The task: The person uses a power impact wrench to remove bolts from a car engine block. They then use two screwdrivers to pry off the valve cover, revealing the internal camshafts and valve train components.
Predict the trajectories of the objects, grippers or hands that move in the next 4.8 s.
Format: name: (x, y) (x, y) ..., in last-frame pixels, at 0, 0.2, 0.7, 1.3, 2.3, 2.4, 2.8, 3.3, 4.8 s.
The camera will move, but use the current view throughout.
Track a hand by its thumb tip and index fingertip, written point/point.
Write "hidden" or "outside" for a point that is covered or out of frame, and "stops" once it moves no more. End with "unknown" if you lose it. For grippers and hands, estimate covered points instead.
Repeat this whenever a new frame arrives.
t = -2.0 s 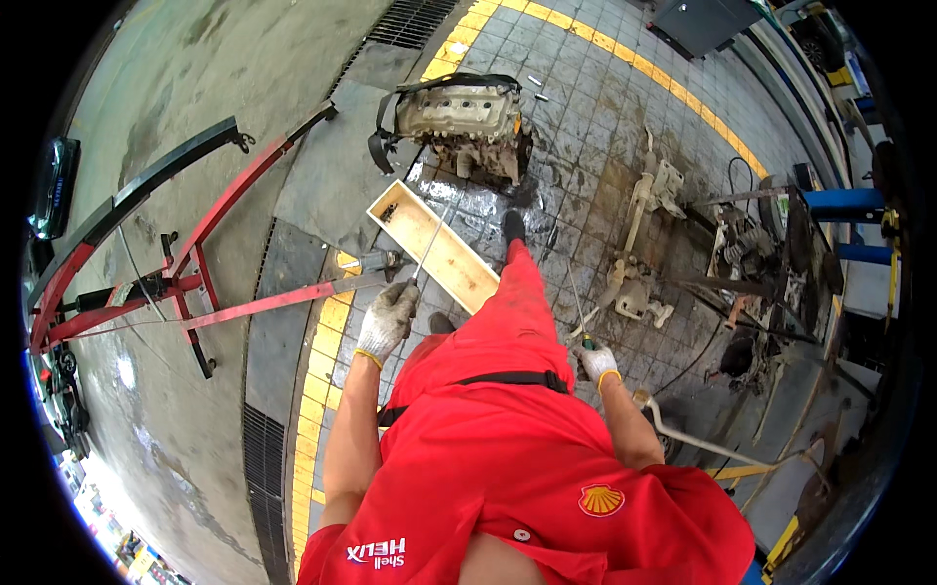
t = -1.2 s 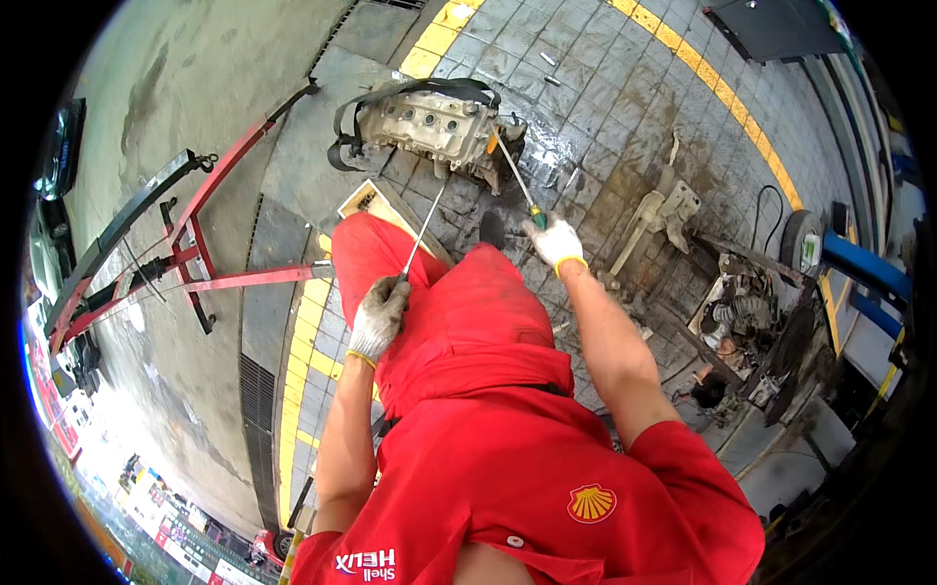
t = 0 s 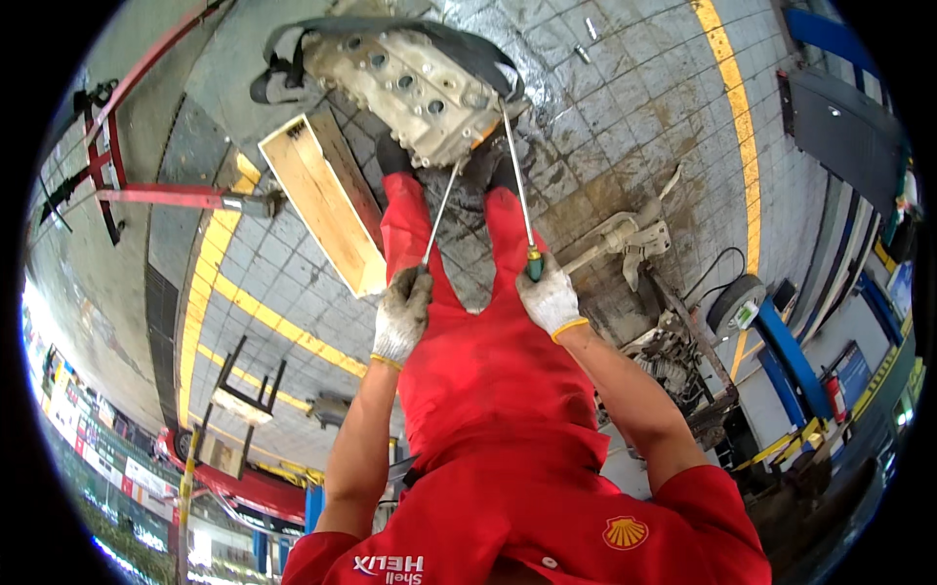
flat screwdriver with dark handle: (436, 227) (460, 214) (466, 208) (479, 198) (484, 194) (486, 195) (487, 194) (473, 225) (475, 212)
left hand: (425, 276)/(427, 277) (458, 261)/(461, 262) (468, 258)/(467, 256) (498, 241)/(492, 244) (498, 231)/(494, 232) (499, 232)/(493, 232) (499, 234)/(492, 231) (487, 267)/(492, 273) (493, 247)/(489, 244)
right hand: (522, 276)/(536, 262) (518, 274)/(534, 265) (517, 278)/(533, 268) (515, 278)/(532, 272) (540, 278)/(550, 266) (546, 279)/(555, 264) (542, 262)/(550, 249) (537, 260)/(544, 247) (549, 257)/(555, 246)

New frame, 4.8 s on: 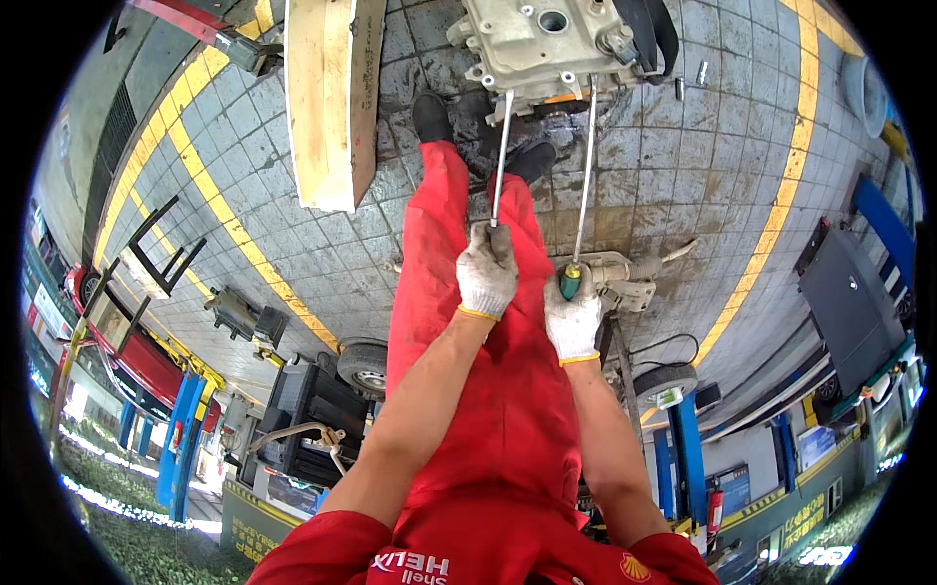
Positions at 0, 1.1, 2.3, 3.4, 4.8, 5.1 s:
long screwdriver with green and yellow handle: (586, 190) (593, 195) (615, 200) (604, 203) (568, 215) (562, 213)
flat screwdriver with dark handle: (499, 178) (518, 172) (531, 183) stops
left hand: (498, 231)/(493, 225) (531, 233)/(522, 211) (533, 237)/(520, 237) (538, 233)/(529, 222) (539, 236)/(533, 226) (546, 243)/(536, 223)
right hand: (553, 275)/(566, 267) (565, 282)/(580, 269) (568, 287)/(574, 280) (560, 299)/(568, 297) (559, 316)/(573, 304) (542, 339)/(541, 332)

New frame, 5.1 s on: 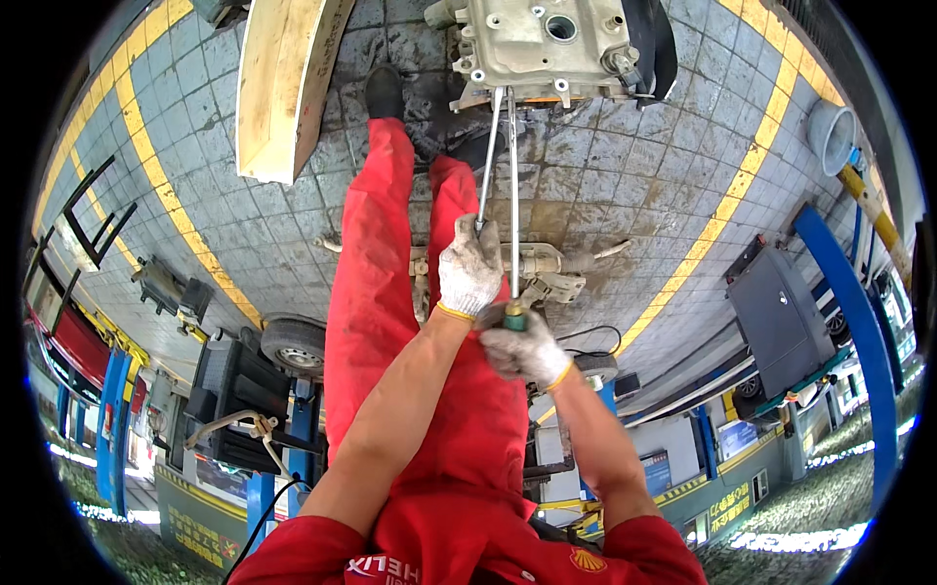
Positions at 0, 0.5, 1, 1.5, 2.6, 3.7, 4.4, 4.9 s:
long screwdriver with green and yellow handle: (515, 212) (534, 219) (520, 200) (519, 214) (601, 232) (599, 223) (593, 223) (576, 220)
flat screwdriver with dark handle: (486, 175) (488, 179) (485, 175) (486, 167) (543, 184) (471, 149) (494, 139) (493, 138)
left hand: (494, 238)/(486, 218) (486, 232)/(480, 221) (489, 225)/(479, 216) (489, 223)/(478, 212) (530, 241)/(512, 235) (463, 221)/(451, 189) (491, 201)/(472, 185) (490, 202)/(481, 182)
right hand: (486, 336)/(484, 329) (507, 322)/(523, 320) (502, 287)/(512, 278) (482, 324)/(482, 317) (528, 334)/(536, 327) (523, 329)/(529, 328) (526, 329)/(528, 332) (518, 328)/(522, 328)

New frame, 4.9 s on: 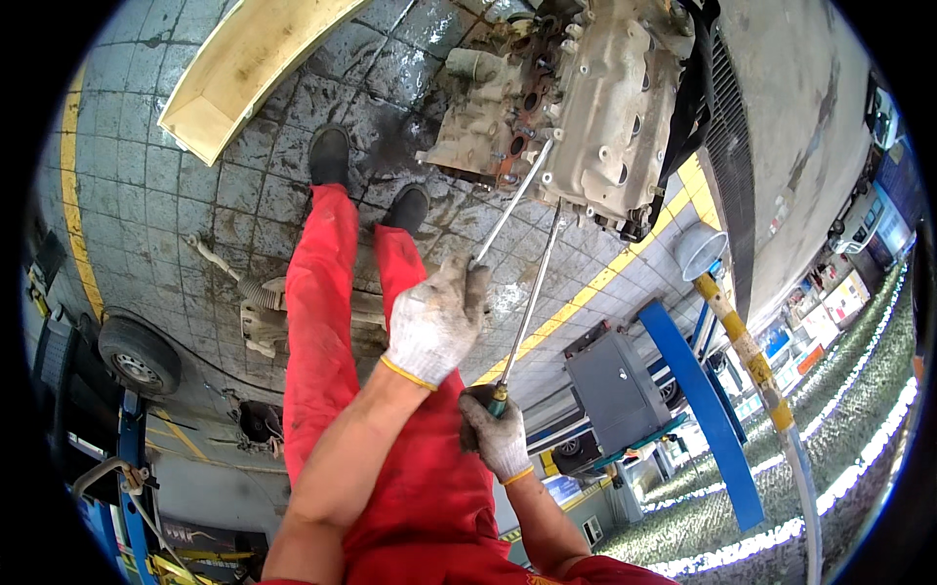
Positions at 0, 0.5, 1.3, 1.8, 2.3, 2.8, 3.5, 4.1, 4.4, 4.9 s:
long screwdriver with green and yellow handle: (531, 310) (528, 304) (519, 299) (516, 304) (518, 304) (557, 347) (698, 98) (693, 103) (690, 104) (693, 95)
flat screwdriver with dark handle: (501, 224) (526, 233) (499, 208) (512, 220) (486, 205) (494, 201) (463, 128) (448, 114) (456, 128) (465, 139)
left hand: (478, 282)/(472, 260) (536, 277)/(533, 287) (490, 251)/(486, 262) (521, 272)/(505, 262) (454, 253)/(456, 240) (474, 240)/(462, 237) (419, 147)/(405, 147) (430, 136)/(425, 120) (427, 134)/(420, 123) (448, 159)/(428, 153)
right hand: (463, 399)/(462, 399) (465, 398)/(466, 402) (458, 395)/(458, 393) (457, 393)/(458, 393) (455, 392)/(455, 388) (480, 420)/(482, 418) (645, 169)/(656, 162) stops

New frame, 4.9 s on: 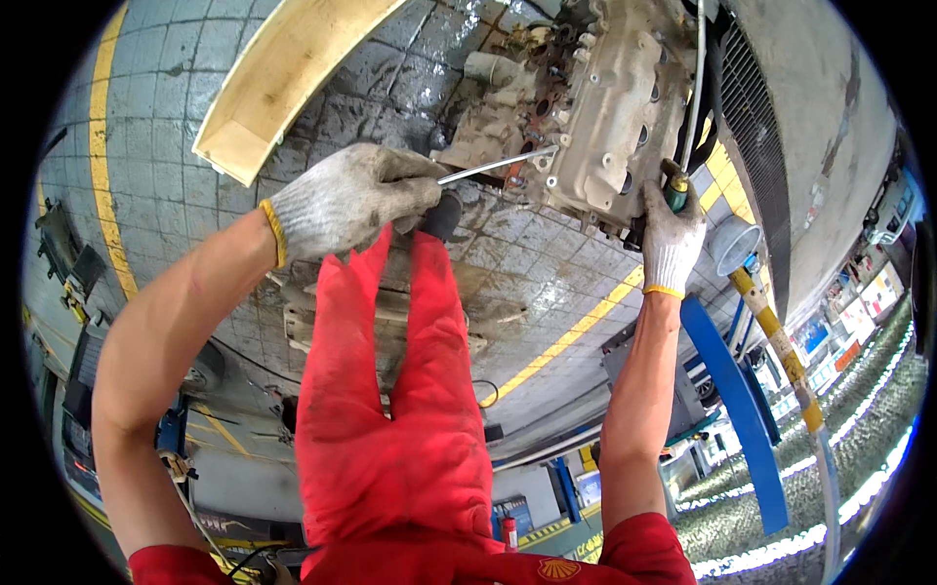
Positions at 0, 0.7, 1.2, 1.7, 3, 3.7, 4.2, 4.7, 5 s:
long screwdriver with green and yellow handle: (697, 99) (737, 102) (738, 92) (738, 93) (699, 103) (666, 95) (654, 95) (647, 86) (642, 83)
flat screwdriver with dark handle: (468, 173) (519, 243) (571, 269) (546, 250) (484, 208) (486, 214) (479, 199) (474, 196) (496, 211)
left hand: (450, 195)/(440, 183) (472, 322)/(472, 259) (505, 354)/(514, 301) (490, 324)/(493, 300) (448, 255)/(451, 226) (453, 262)/(456, 227) (444, 244)/(442, 220) (437, 239)/(439, 213) (478, 254)/(466, 235)
right hand: (649, 182)/(661, 173) (667, 183)/(686, 175) (668, 182)/(694, 172) (662, 179)/(682, 174) (640, 185)/(658, 175) stops

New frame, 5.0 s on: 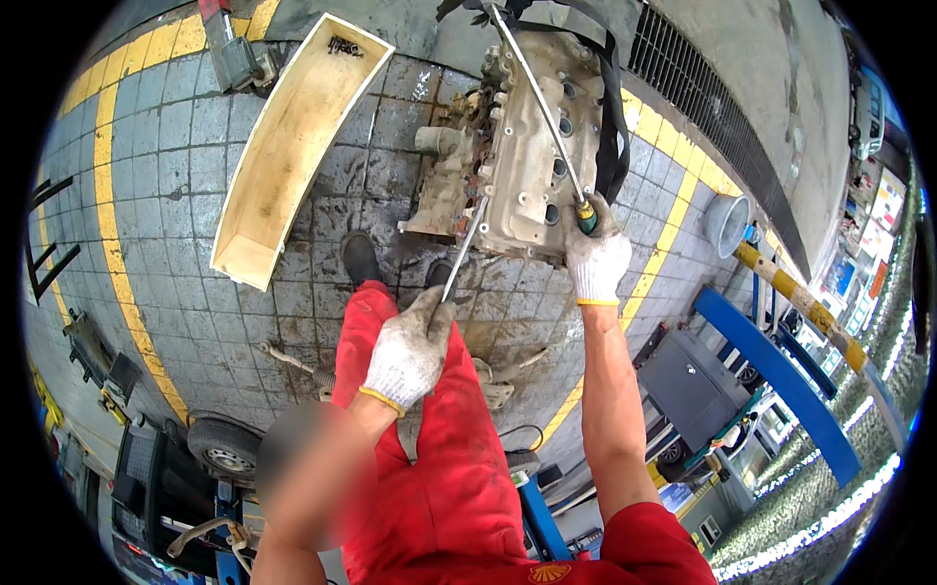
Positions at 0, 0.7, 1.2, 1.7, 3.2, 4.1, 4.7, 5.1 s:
long screwdriver with green and yellow handle: (550, 120) (533, 120) (522, 125) (528, 128) (518, 123) (504, 123) (665, 154) (678, 145)
flat screwdriver with dark handle: (455, 271) (455, 268) (438, 269) (451, 266) (476, 266) (403, 242) (454, 144) (462, 142)
left hand: (447, 307)/(439, 295) (452, 313)/(444, 296) (432, 299)/(422, 291) (453, 297)/(438, 289) (501, 277)/(475, 279) (404, 294)/(384, 273) (438, 170)/(440, 154) (446, 164)/(448, 156)
right hand: (570, 209)/(585, 198) (566, 211)/(580, 199) (562, 212)/(574, 195) (562, 211)/(576, 194) (563, 210)/(575, 197) (553, 217)/(566, 191) (590, 225)/(617, 201) (581, 231)/(616, 204)

